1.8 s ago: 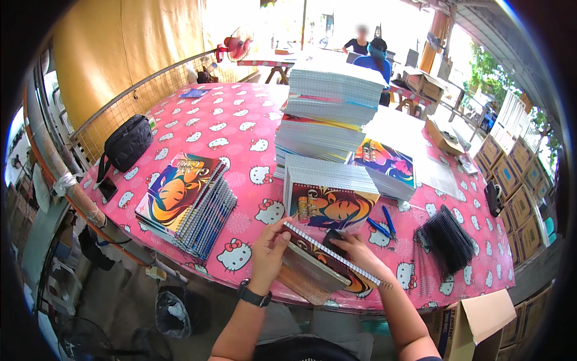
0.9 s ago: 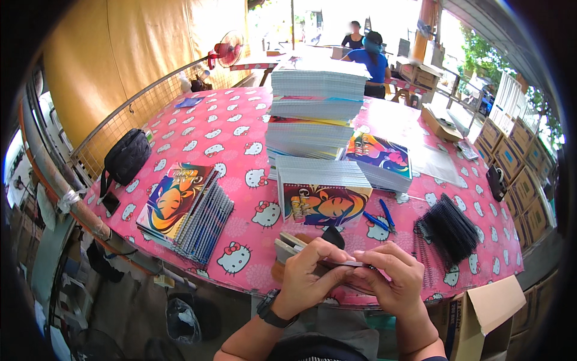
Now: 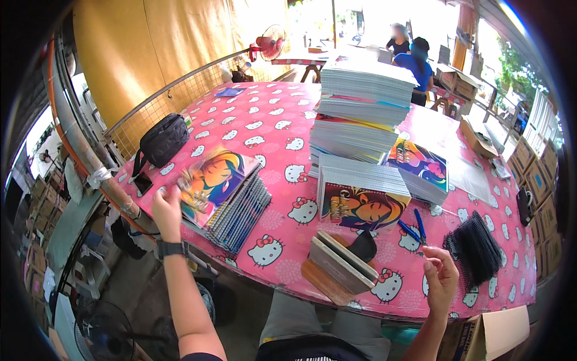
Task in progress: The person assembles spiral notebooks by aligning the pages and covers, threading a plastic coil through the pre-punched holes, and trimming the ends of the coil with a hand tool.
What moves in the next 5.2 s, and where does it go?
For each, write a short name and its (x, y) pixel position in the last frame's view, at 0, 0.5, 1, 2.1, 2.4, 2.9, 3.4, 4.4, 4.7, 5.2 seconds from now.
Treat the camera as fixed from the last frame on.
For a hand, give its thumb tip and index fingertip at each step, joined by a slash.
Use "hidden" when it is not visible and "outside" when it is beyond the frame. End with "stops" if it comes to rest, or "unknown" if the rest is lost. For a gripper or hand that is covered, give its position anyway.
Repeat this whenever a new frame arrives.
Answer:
Glam Girl notebook: (362, 208) (362, 208) (362, 208) (362, 208) (362, 208) (362, 208) (362, 208) (356, 206) (360, 206) (367, 227)
left hand: (174, 184)/(164, 192) (170, 193)/(175, 189) (173, 199)/(181, 189) (169, 202)/(177, 193) (172, 195)/(179, 189) (170, 201)/(176, 193) (172, 195)/(180, 185) (219, 225)/(211, 217) (218, 226)/(211, 220) (327, 227)/(315, 200)
right hand: (425, 262)/(428, 249) (241, 208)/(251, 189) (257, 155)/(259, 155) (253, 155)/(248, 162) (255, 152)/(251, 152) (247, 154)/(247, 157) (256, 159)/(264, 148) (383, 198)/(385, 190) (385, 196)/(387, 190) (418, 245)/(435, 230)

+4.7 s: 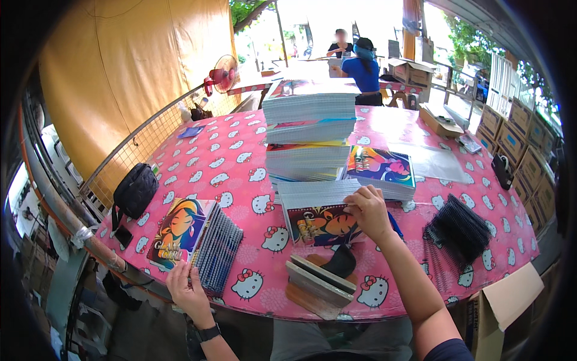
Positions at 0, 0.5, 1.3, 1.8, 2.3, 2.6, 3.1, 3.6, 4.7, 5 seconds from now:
Glam Girl notebook: (325, 225) (326, 247) (336, 274) (339, 262) (315, 277) (299, 272) (301, 279) (299, 272) (299, 266) (306, 264)
black spiral coil: hidden hidden hidden hidden hidden hidden hidden (387, 279) (375, 276) (389, 293)
left hand: (195, 272)/(188, 267) (290, 255)/(272, 233) (298, 264)/(295, 247) (299, 255)/(295, 236) (280, 276)/(277, 257) (259, 253)/(258, 242) (257, 253)/(256, 240) (362, 280)/(353, 266) (364, 281)/(364, 269) (366, 290)/(367, 277)
right hand: (347, 209)/(348, 203) (379, 255)/(394, 237) (353, 300)/(356, 286) (359, 294)/(362, 283) (341, 297)/(355, 269) (345, 274)/(347, 258) (423, 252)/(427, 238) (381, 282)/(377, 271) (380, 278)/(374, 261) (378, 274)/(372, 262)

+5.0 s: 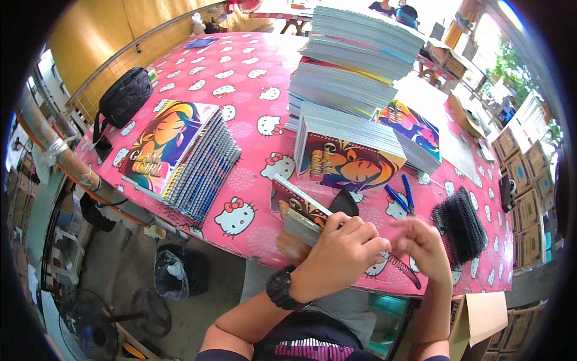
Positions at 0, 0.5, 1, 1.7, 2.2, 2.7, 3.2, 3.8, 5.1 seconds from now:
black rubber pad tool: (343, 204) (343, 204) (343, 204) (343, 204) (372, 229) (384, 229) (383, 230) (367, 233) (353, 208)
Glam Girl notebook: (311, 208) (311, 208) (308, 210) (309, 211) (307, 214) (301, 211) (324, 224) (318, 221) (337, 238)
black spiral coil: (403, 269) (396, 249) (410, 250) (399, 269) (391, 269) (405, 256) (379, 257) (394, 266) (363, 248)
left hand: (377, 258)/(385, 243) (372, 245)/(377, 239) (376, 244)/(375, 240) (375, 264)/(376, 252) (375, 258)/(372, 249) (369, 253)/(368, 237) (351, 251)/(353, 223) (313, 221)/(270, 166) (301, 209)/(285, 180)
right hand: (394, 243)/(389, 227) (387, 254)/(388, 242) (388, 252)/(388, 248) (359, 224)/(357, 200) (360, 250)/(370, 222) (397, 243)/(377, 224) (393, 249)/(376, 233) (382, 241)/(367, 226) (360, 209)/(337, 196)

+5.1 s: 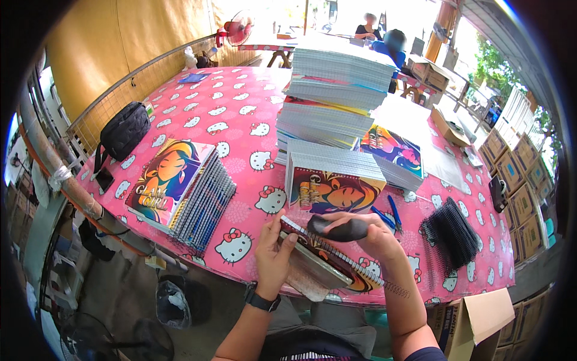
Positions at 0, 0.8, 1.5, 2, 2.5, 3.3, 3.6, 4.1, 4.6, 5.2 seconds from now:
Glam Girl notebook: (330, 257) (343, 254) (361, 268) (364, 261) (100, 170) (158, 181) (176, 176) stops
Glam Girl notebook: (336, 192) (336, 192) (336, 192) (336, 192) (336, 192) (336, 192) (328, 189) (333, 204) (313, 240) (296, 244)
black spiral coil: (353, 264) (356, 248) (372, 260) (380, 251) (100, 142) hidden hidden hidden hidden hidden
left hand: (295, 233)/(279, 208) (320, 234)/(313, 213) (362, 265)/(353, 257) (348, 247)/(349, 232) (42, 129)/(57, 126) (216, 135)/(210, 132) (240, 129)/(243, 110) (287, 214)/(283, 201) (278, 230)/(275, 199) (250, 212)/(243, 192)
right hand: (345, 229)/(326, 219) (362, 244)/(365, 214) (365, 269)/(381, 254) (373, 267)/(399, 228) (397, 246)/(399, 236) (359, 228)/(362, 209) (354, 176)/(350, 166) (398, 217)/(414, 201) (354, 277)/(373, 240) (418, 243)/(423, 243)

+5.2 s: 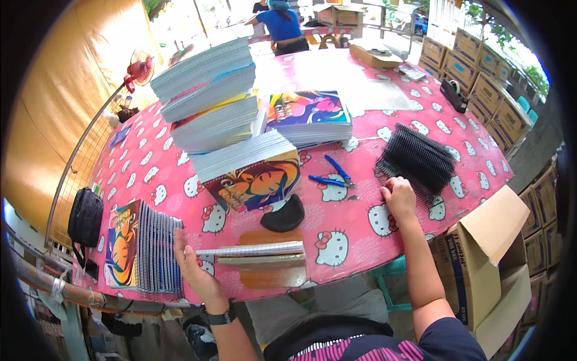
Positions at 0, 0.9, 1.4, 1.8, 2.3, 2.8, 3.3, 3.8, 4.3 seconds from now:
black rubber pad tool: (284, 215) (284, 215) (284, 215) (284, 215) (295, 224) (313, 249) (310, 235) (324, 232) (305, 242)
Glam Girl notebook: (250, 251) (226, 251) (225, 251) (224, 251) (223, 256) (248, 252) stops
black spiral coil: hidden (325, 240) (326, 249) (341, 257) (345, 265) (339, 265) (351, 261) (331, 257) (339, 260)
left hand: (187, 247)/(178, 231) (292, 254)/(292, 244) (294, 253)/(290, 245) (304, 259)/(302, 252) (305, 258)/(299, 246) (287, 263)/(270, 253) (295, 258)/(274, 249) (295, 260)/(275, 246) (274, 256)/(238, 227)
right hand: (384, 188)/(390, 185) (319, 251)/(306, 241) (323, 258)/(307, 245) (305, 227)/(298, 205) (299, 239)/(302, 213) (343, 237)/(319, 242) (326, 246)/(315, 232) (331, 236)/(315, 227) (317, 239)/(293, 229)

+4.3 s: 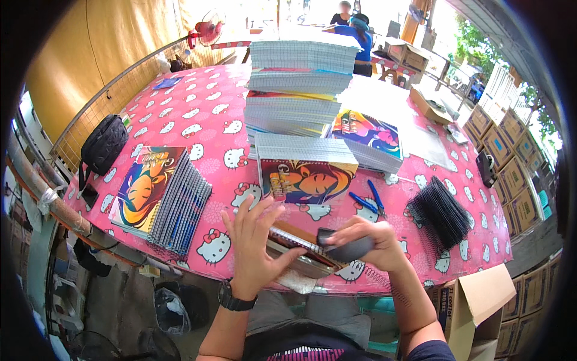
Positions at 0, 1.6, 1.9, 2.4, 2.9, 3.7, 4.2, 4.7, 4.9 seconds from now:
black rubber pad tool: (346, 246) (353, 236) (352, 236) (335, 223) (318, 224) (303, 217) (346, 227) stops
Glam Girl notebook: (294, 242) (312, 246) (311, 247) (311, 249) (312, 249) (316, 244) (330, 256) (343, 262) (342, 262)
black spiral coil: (368, 273) (363, 263) (359, 258) (341, 255) (330, 248) (324, 241) (342, 255) (351, 255) (351, 257)
left hand: (307, 251)/(288, 212) (287, 232)/(262, 200) (284, 231)/(261, 201) (276, 230)/(251, 201) (268, 225)/(257, 204) (271, 219)/(263, 200) (324, 252)/(330, 235) (344, 263)/(343, 249) (341, 264)/(342, 252)
right hand: (351, 248)/(336, 232) (353, 252)/(335, 231) (365, 255)/(335, 234) (342, 237)/(318, 225) (312, 227)/(305, 212) (308, 223)/(298, 213) (360, 279)/(357, 248) (352, 268)/(360, 247) (348, 267)/(360, 245)

